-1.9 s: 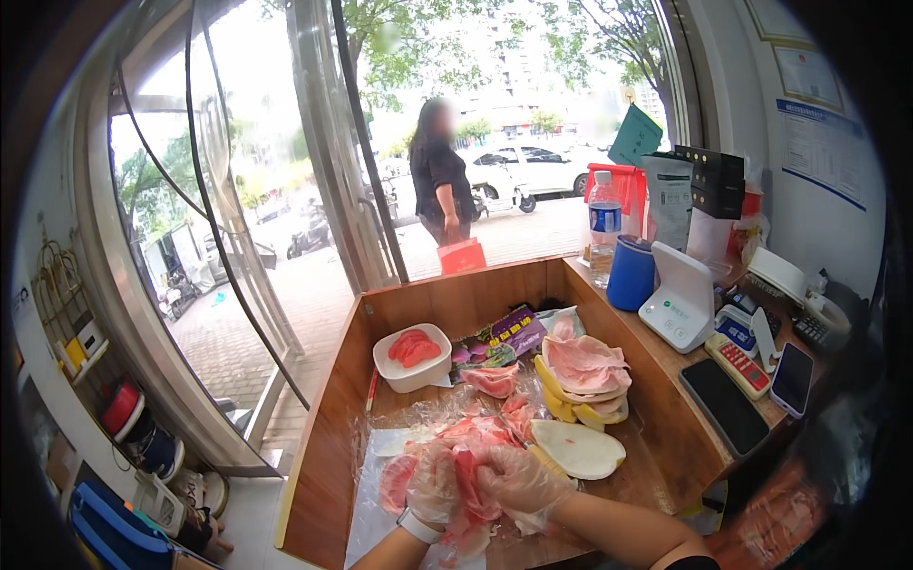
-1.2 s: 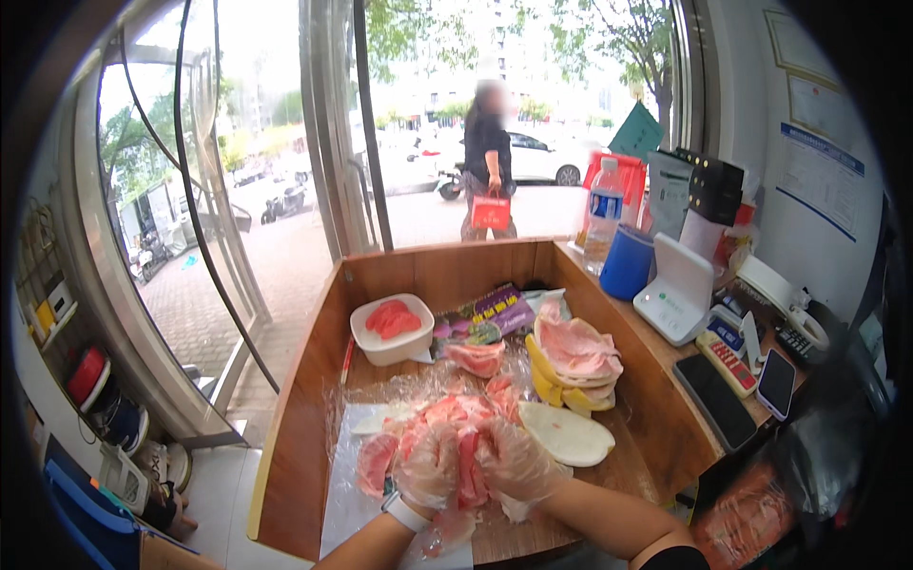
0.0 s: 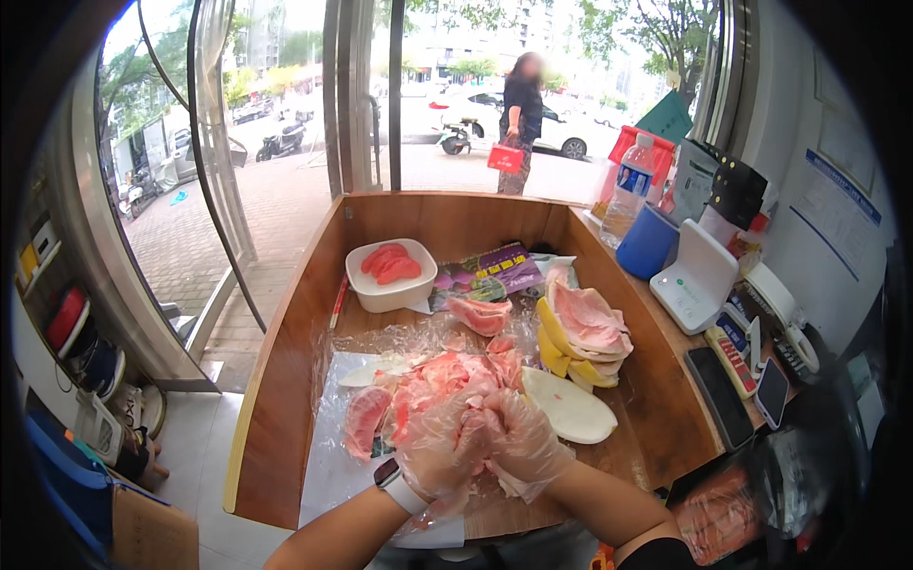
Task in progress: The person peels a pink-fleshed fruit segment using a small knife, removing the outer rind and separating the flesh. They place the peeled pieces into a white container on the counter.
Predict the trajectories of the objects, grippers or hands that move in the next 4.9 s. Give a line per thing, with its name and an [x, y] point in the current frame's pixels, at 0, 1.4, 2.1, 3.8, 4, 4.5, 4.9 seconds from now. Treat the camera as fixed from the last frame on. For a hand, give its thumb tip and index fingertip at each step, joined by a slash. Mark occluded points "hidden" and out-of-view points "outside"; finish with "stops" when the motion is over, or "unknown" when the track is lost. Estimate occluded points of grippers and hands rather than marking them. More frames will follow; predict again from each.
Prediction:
pink pomelo segment: [474, 422] [477, 422] [479, 425] [453, 421] [445, 416] [410, 397] [440, 409]
left hand: [484, 420]/[490, 401] [486, 408]/[496, 409] [471, 414]/[482, 401] [467, 407]/[477, 400] [447, 404]/[453, 395] [382, 375]/[411, 363] [443, 404]/[440, 380]
right hand: [477, 417]/[479, 410] [482, 413]/[475, 411] [486, 406]/[481, 408] [488, 404]/[482, 408] [485, 401]/[484, 414] [499, 382]/[490, 392] [465, 431]/[465, 435]

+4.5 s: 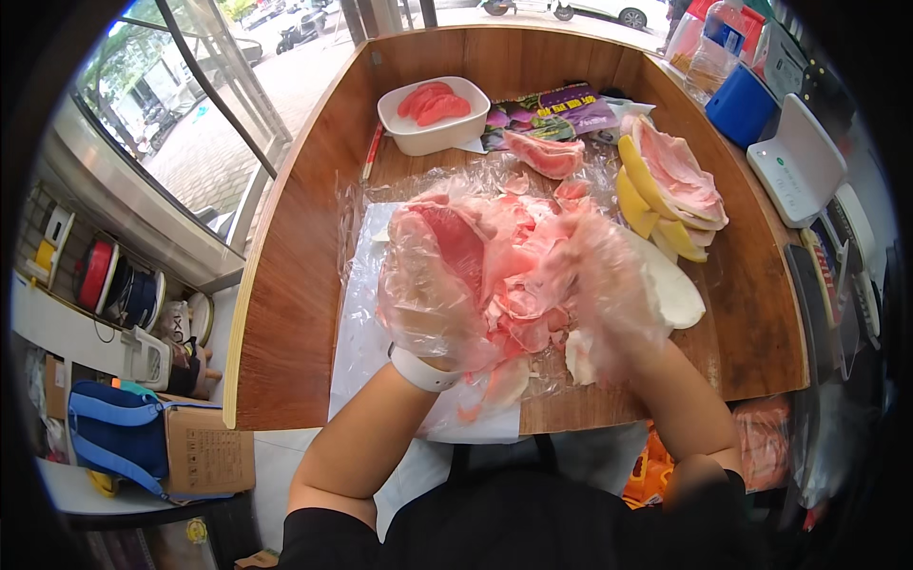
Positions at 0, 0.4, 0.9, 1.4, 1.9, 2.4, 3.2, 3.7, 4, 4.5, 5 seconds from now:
pink pomelo segment: [452, 248] [492, 263] [488, 233] [477, 236] [471, 236] [517, 258] [515, 274] [551, 319] [551, 274] [549, 221] [528, 252]
left hand: [414, 221]/[454, 204] [497, 256]/[492, 224] [493, 230]/[512, 239] [500, 251]/[496, 224] [493, 241]/[506, 246] [528, 262]/[532, 253] [512, 263]/[511, 245] [540, 331]/[555, 291] [537, 315]/[554, 249] [478, 214]/[487, 176] [509, 247]/[511, 205]
right hand: [568, 232]/[556, 244] [524, 294]/[524, 300] [535, 279]/[527, 284] [525, 285]/[522, 286] [527, 290]/[532, 292] [598, 231]/[603, 234] [560, 259]/[557, 246] [608, 203]/[598, 192] [610, 211]/[588, 180] [585, 243]/[588, 221] [556, 258]/[551, 257]

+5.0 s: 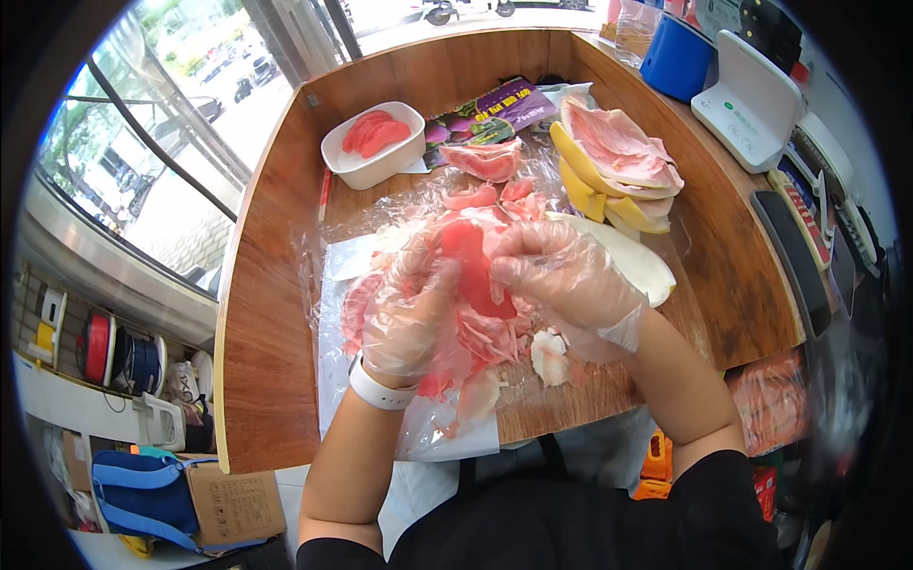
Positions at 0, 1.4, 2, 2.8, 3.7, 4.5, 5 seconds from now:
pink pomelo segment: [474, 266] [468, 295] [467, 291] [391, 269] [418, 278] [416, 267] [401, 268]
left hand: [454, 265]/[452, 223] [460, 273]/[467, 238] [445, 264]/[460, 231] [352, 252]/[390, 231] [383, 246]/[442, 224] [382, 239]/[426, 243] [366, 239]/[402, 239]
right hand: [500, 268]/[496, 267] [509, 259]/[496, 258] [494, 264]/[476, 264] [497, 252]/[481, 263] [465, 320]/[463, 302] [527, 227]/[530, 229] [495, 295]/[480, 269]

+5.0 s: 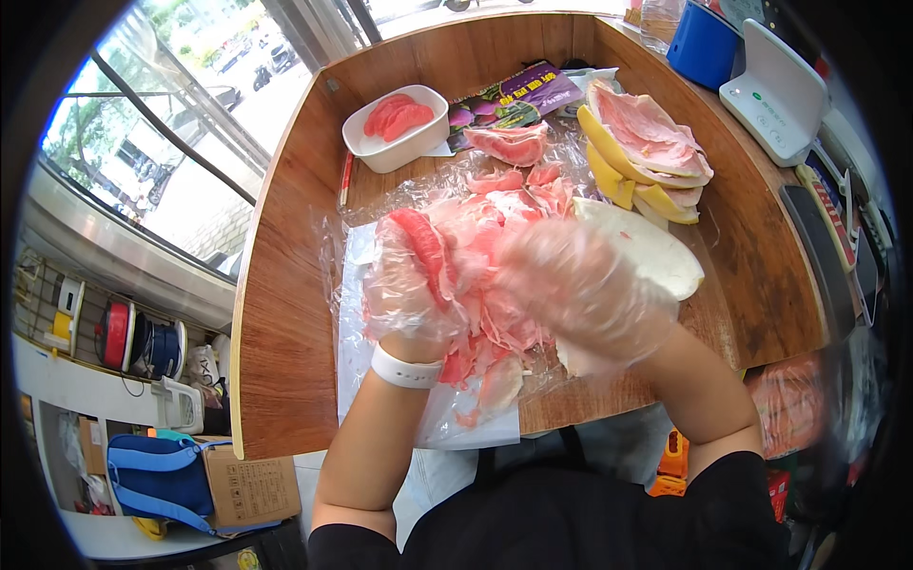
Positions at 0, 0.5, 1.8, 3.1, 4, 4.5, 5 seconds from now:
pink pomelo segment: [424, 252] [428, 248] [508, 259] [397, 221] [402, 218] [435, 263] [449, 291]
curved knife with wooden handle: [577, 240] [577, 240] hidden [539, 238] [529, 241] [532, 215] [511, 248]
left hand: [388, 223]/[425, 223] [401, 232]/[442, 238] [498, 261]/[450, 191] [391, 222]/[387, 200] [394, 223]/[385, 196] [402, 227]/[437, 217] [433, 253]/[461, 246]
right hand: [521, 282]/[505, 255] [491, 305]/[499, 295] [538, 252]/[511, 213] [557, 271]/[536, 232] [547, 264]/[522, 245] [545, 232]/[539, 253] [530, 260]/[535, 294]

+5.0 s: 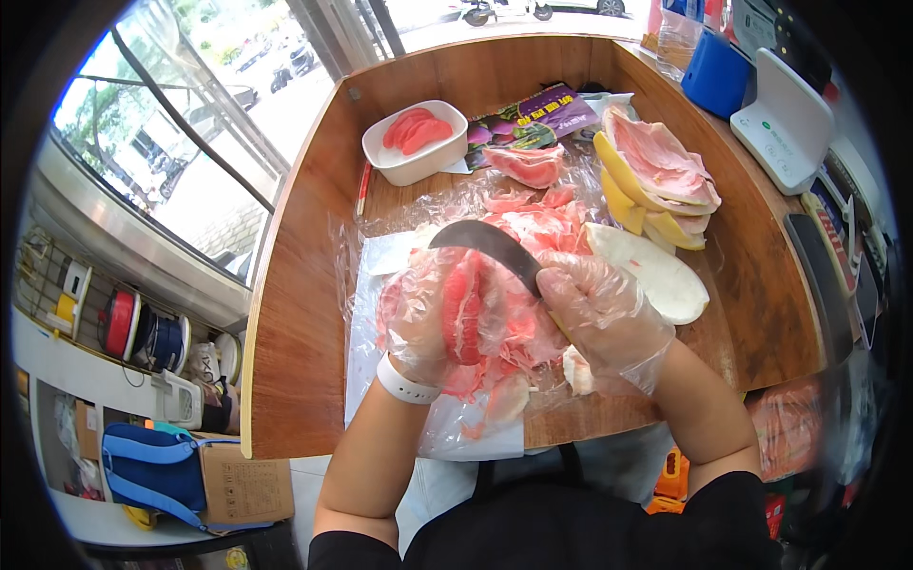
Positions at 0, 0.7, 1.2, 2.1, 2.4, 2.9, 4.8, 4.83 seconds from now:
pink pomelo segment: [464, 306] [463, 322] [467, 327] [471, 330] [474, 333] [466, 333] [505, 351] [506, 350]
curved knife with wooden handle: [525, 268] [519, 280] [517, 288] [518, 287] [514, 291] [514, 294] [534, 324] [532, 325]
left hand: [451, 268]/[477, 263] [452, 282]/[485, 275] [465, 272]/[492, 288] [469, 293]/[492, 281] [466, 292]/[493, 288] [474, 285]/[499, 295] [514, 334]/[537, 295] [515, 348]/[536, 302]
right hand: [543, 280]/[546, 313] [538, 292]/[541, 323] [535, 296]/[540, 326] [537, 299]/[551, 324] [532, 302]/[539, 329] [532, 307]/[527, 323] [562, 324]/[580, 335] [562, 325]/[578, 334]

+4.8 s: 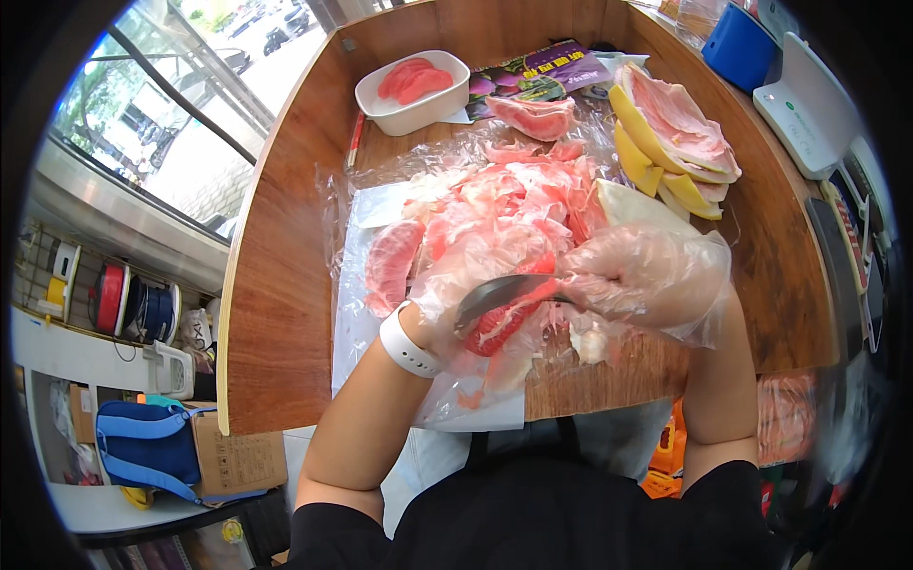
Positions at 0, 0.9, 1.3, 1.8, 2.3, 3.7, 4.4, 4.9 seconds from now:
pink pomelo segment: [508, 312] [493, 272] [506, 260] [410, 238] [420, 240] [385, 232] [403, 232] [403, 230]
curved knife with wooden handle: [538, 286] [562, 212] [554, 213] [517, 241] [499, 271] [491, 285] stops
left hand: [519, 311]/[542, 261] [494, 233]/[521, 208] [498, 241]/[491, 203] [392, 210]/[439, 211] [356, 221]/[422, 221] [337, 212]/[373, 199] [412, 220]/[408, 196] [399, 211]/[406, 192]
right hand: [572, 288]/[588, 299] [576, 227]/[563, 239] [539, 247]/[535, 210] [541, 274]/[545, 289] [522, 332]/[518, 309] [516, 324]/[523, 321] [512, 330]/[513, 316] [521, 338]/[507, 304]

